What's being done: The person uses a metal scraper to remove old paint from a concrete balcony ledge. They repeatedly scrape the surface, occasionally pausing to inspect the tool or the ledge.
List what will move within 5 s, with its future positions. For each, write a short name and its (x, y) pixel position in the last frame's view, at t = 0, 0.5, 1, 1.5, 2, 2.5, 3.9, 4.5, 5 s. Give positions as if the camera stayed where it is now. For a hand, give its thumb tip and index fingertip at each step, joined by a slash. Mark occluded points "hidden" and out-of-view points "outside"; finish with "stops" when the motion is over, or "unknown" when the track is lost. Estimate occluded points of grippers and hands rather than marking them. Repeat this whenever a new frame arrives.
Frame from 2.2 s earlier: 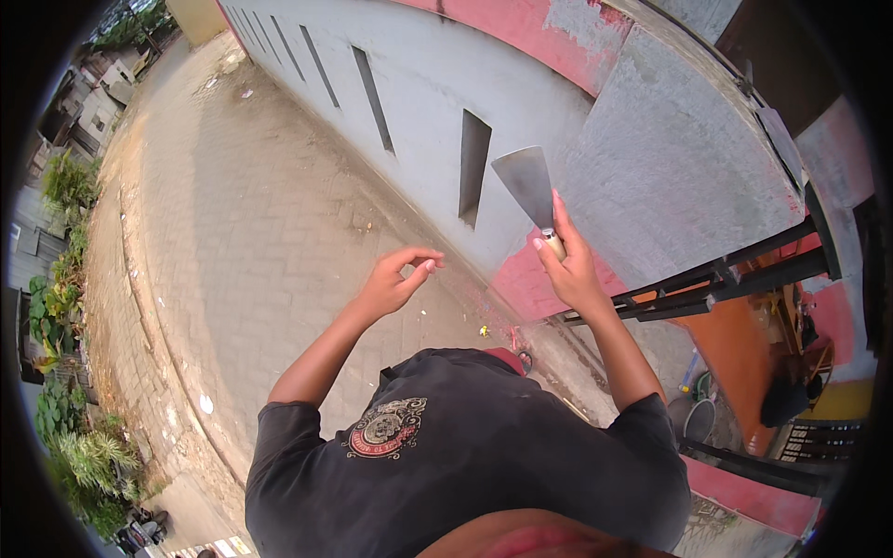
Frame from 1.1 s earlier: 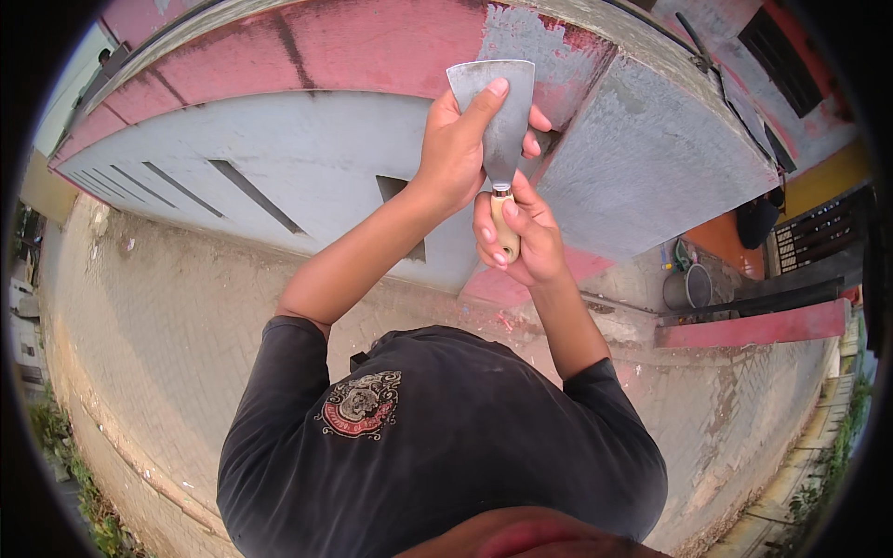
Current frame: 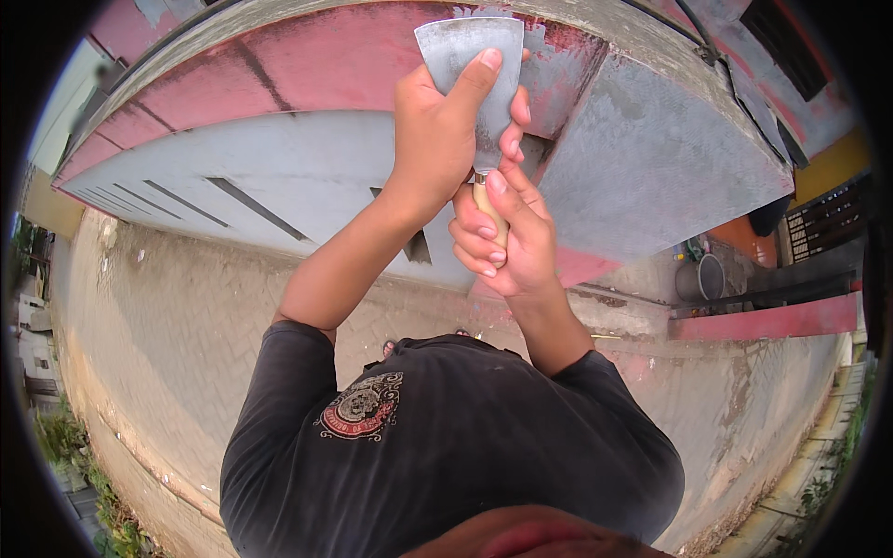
right hand: (496, 175)/(482, 170) (493, 168)/(481, 161) (495, 169)/(481, 161) (496, 163)/(497, 154) (497, 172)/(483, 155) (499, 175)/(483, 164) (510, 177)/(490, 174) (507, 172)/(500, 163) (507, 166)/(488, 157)

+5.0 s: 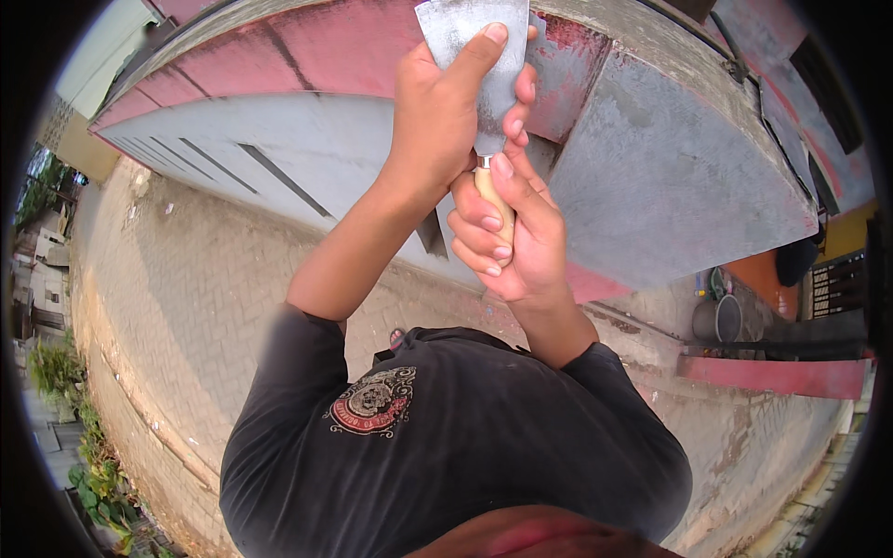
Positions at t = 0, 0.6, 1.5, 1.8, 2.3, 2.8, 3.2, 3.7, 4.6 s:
metal scraper with wooden handle: (491, 114) (490, 125) (512, 83) (492, 140) (524, 128) (484, 151) (498, 149) (488, 150) (508, 138)
left hand: (507, 34)/(528, 44) (502, 29)/(524, 41) (519, 10)/(545, 33) (478, 70)/(521, 99) (420, 132)/(440, 113) (453, 110)/(476, 96) (476, 106)/(490, 90) (483, 101)/(493, 89) (497, 91)/(498, 82)
right hand: (503, 164)/(485, 153) (503, 161)/(485, 148) (523, 118)/(509, 108) (515, 183)/(489, 164) (529, 185)/(501, 167) (476, 196)/(464, 156) (466, 187)/(517, 135) (466, 180)/(510, 124) (486, 170)/(529, 118)

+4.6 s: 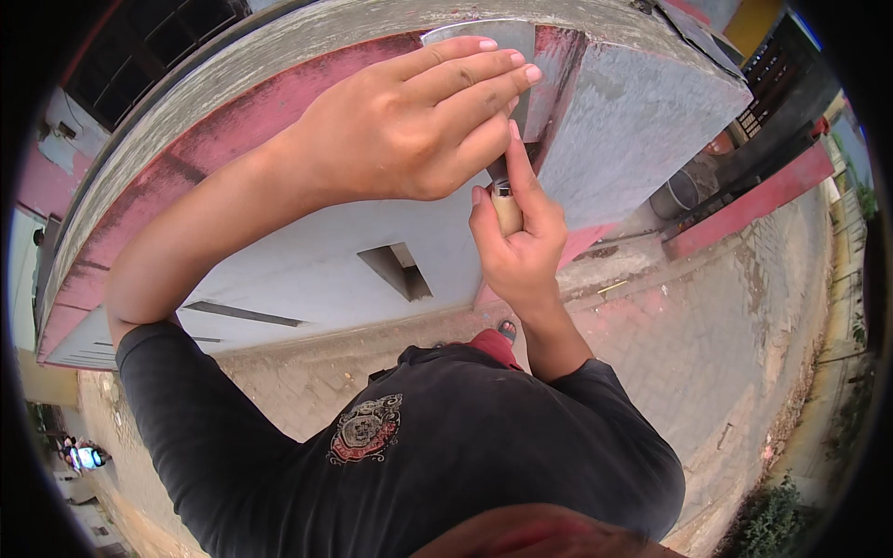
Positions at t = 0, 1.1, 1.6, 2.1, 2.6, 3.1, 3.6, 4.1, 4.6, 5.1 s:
metal scraper with wooden handle: (498, 162) (500, 164) (494, 179) (494, 174) (498, 167) (493, 157) (487, 153) (497, 183) (507, 178) (573, 254)
left hand: (475, 122)/(474, 111) (480, 116)/(484, 105) (476, 128)/(479, 117) (474, 118)/(479, 105) (470, 119)/(480, 103) (469, 118)/(481, 101) (468, 115)/(472, 100) (473, 137)/(474, 132) (467, 235)/(488, 230) (535, 281)/(566, 288)
right hand: (479, 201)/(499, 133) (483, 207)/(506, 123) (484, 217)/(502, 133) (479, 223)/(495, 138) (490, 221)/(509, 133) (487, 224)/(497, 136) (485, 222)/(494, 133) (487, 237)/(500, 153) (506, 258)/(529, 199) (563, 285)/(587, 259)

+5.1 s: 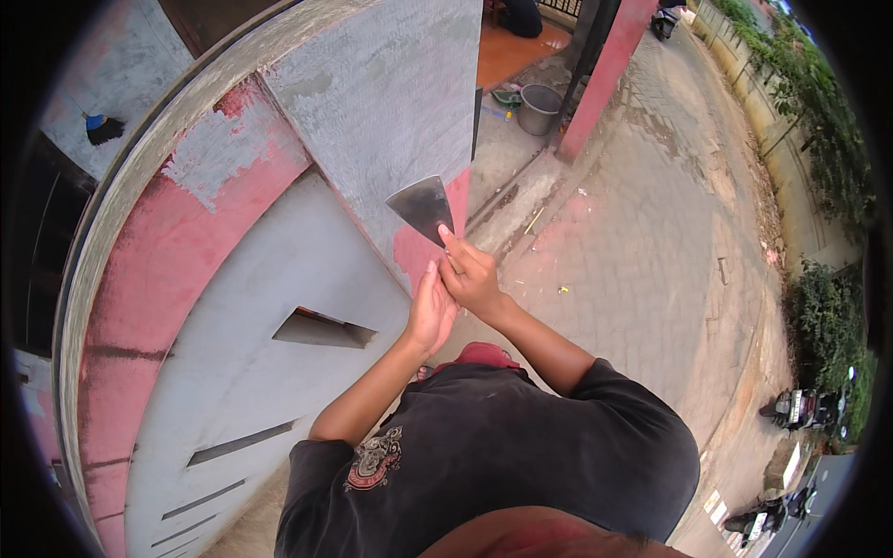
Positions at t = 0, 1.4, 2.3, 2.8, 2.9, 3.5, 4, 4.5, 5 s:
metal scraper with wooden handle: (434, 223) (569, 213) (580, 227) (572, 233) (569, 235) (555, 238) (498, 229) (382, 231) (286, 188)
right hand: (446, 254)/(446, 219) (575, 253)/(576, 218) (582, 262)/(586, 223) (576, 268)/(580, 230) (574, 271)/(576, 233) (562, 275)/(560, 237) (514, 269)/(506, 229) (419, 256)/(386, 217) (325, 238)/(291, 170)

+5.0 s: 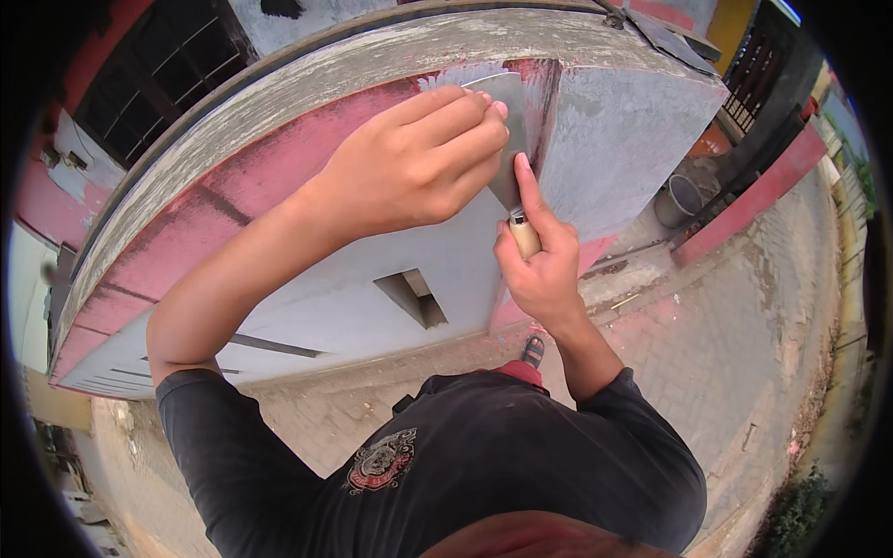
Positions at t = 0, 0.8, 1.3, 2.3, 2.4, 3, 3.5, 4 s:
metal scraper with wooden handle: (508, 173) (505, 186) (514, 139) (498, 178) stops
left hand: (473, 156)/(488, 134) (478, 155)/(474, 144) (482, 118)/(490, 106) (461, 145)/(461, 138) (460, 144)/(463, 137) (463, 140)/(468, 131) (460, 132)/(462, 127) (458, 145)/(464, 138)
right hand: (505, 233)/(514, 158) (499, 241)/(513, 168) (513, 214)/(521, 138) (501, 248)/(505, 165) (501, 244)/(506, 159) (500, 242)/(506, 156) (501, 241)/(502, 155) (502, 251)/(503, 166)

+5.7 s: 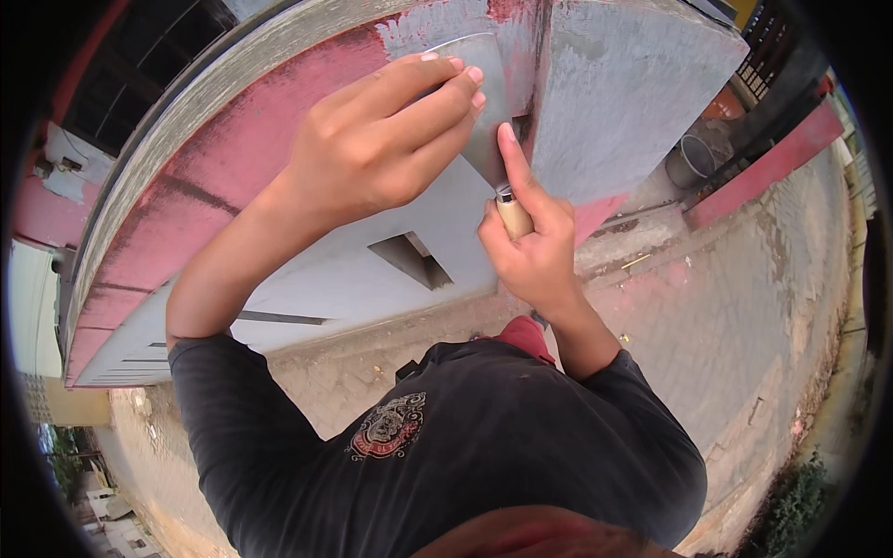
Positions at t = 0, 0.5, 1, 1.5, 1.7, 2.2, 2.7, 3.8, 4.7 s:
metal scraper with wooden handle: (487, 146) (485, 139) (487, 131) (480, 128) (483, 127) (489, 130) (490, 103) (500, 118) (493, 122)
left hand: (453, 106)/(451, 103) (439, 121)/(465, 90) (453, 93)/(446, 90) (445, 93)/(447, 83) (439, 104)/(460, 76) (452, 92)/(450, 87) (446, 78)/(448, 71) (444, 89)/(474, 64) (451, 89)/(470, 73)
right hand: (494, 206)/(497, 120) (495, 200)/(500, 119) (497, 198)/(498, 114) (494, 190)/(493, 110) (490, 191)/(491, 108) (500, 198)/(499, 110) (507, 183)/(503, 95) stops

